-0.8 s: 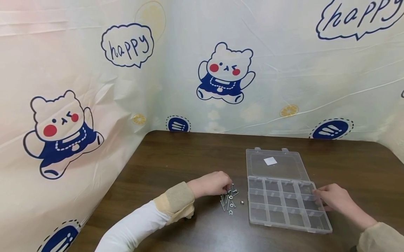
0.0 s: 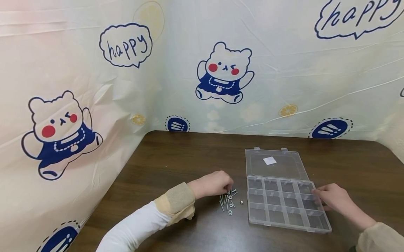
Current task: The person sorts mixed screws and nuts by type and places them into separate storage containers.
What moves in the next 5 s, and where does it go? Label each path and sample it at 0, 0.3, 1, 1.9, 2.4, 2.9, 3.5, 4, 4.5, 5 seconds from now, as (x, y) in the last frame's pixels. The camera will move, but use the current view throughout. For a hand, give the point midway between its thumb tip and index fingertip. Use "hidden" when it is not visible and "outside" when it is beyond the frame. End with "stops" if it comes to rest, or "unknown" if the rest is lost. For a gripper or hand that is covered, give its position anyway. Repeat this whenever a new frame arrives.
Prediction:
short silver screw: hidden hidden hidden hidden hidden hidden (232, 192) (236, 187) (245, 179) (254, 177)
left hand: (222, 191) (224, 188) (244, 184) (243, 183) (228, 190) (224, 193) (224, 195) (230, 188) (240, 180) (249, 178)

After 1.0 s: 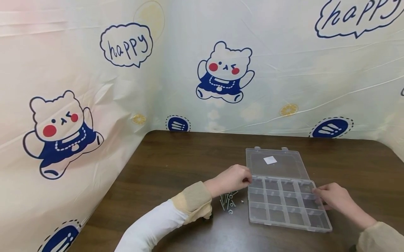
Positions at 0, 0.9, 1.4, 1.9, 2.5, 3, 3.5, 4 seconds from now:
short silver screw: hidden hidden hidden hidden (233, 192) (237, 187) (245, 178) (255, 177)
left hand: (245, 183) (243, 183) (229, 189) (224, 193) (225, 194) (230, 187) (241, 179) (249, 178)

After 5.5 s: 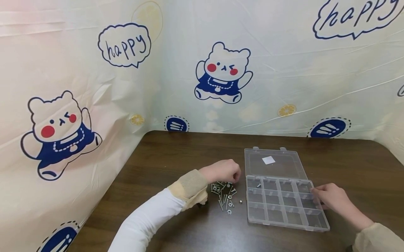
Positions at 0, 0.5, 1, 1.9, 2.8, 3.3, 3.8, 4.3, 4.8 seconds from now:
short silver screw: hidden hidden (232, 184) (242, 179) (253, 180) (252, 184) stops
left hand: (229, 181) (225, 185) (224, 184) (237, 180) (247, 180) (246, 176) (238, 176) (231, 181) (230, 182)

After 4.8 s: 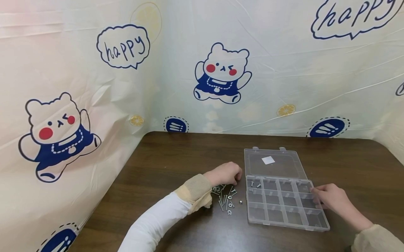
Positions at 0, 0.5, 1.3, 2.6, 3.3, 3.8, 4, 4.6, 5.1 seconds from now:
short silver screw: hidden (234, 184) (241, 172) (254, 181) (255, 186) stops
left hand: (230, 182) (227, 183) (236, 174) (249, 182) (240, 179) (232, 189) stops

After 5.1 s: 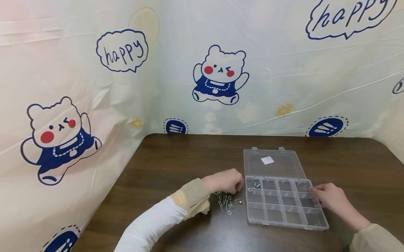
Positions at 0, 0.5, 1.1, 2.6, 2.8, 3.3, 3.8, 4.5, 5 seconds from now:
short silver screw: (239, 190) (242, 185) (252, 182) (253, 183) (253, 183) (253, 183) (253, 183) (253, 183) hidden
short silver screw: hidden hidden hidden hidden hidden (226, 183) (231, 180) (249, 177) (255, 181)
left hand: (229, 190) (234, 185) (246, 182) (221, 181) (220, 182) (218, 183) (224, 181) (243, 179) (248, 182)

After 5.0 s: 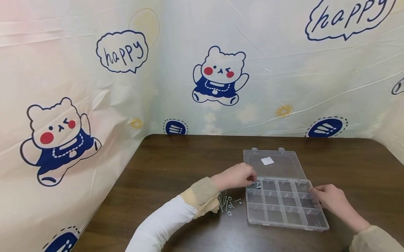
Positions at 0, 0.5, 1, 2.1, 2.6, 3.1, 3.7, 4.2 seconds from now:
short silver screw: hidden hidden hidden (228, 180) (233, 178) (243, 173) (253, 178) (257, 186)
left hand: (248, 182) (246, 182) (236, 179) (221, 180) (225, 177) (236, 173) (245, 178) (250, 189)

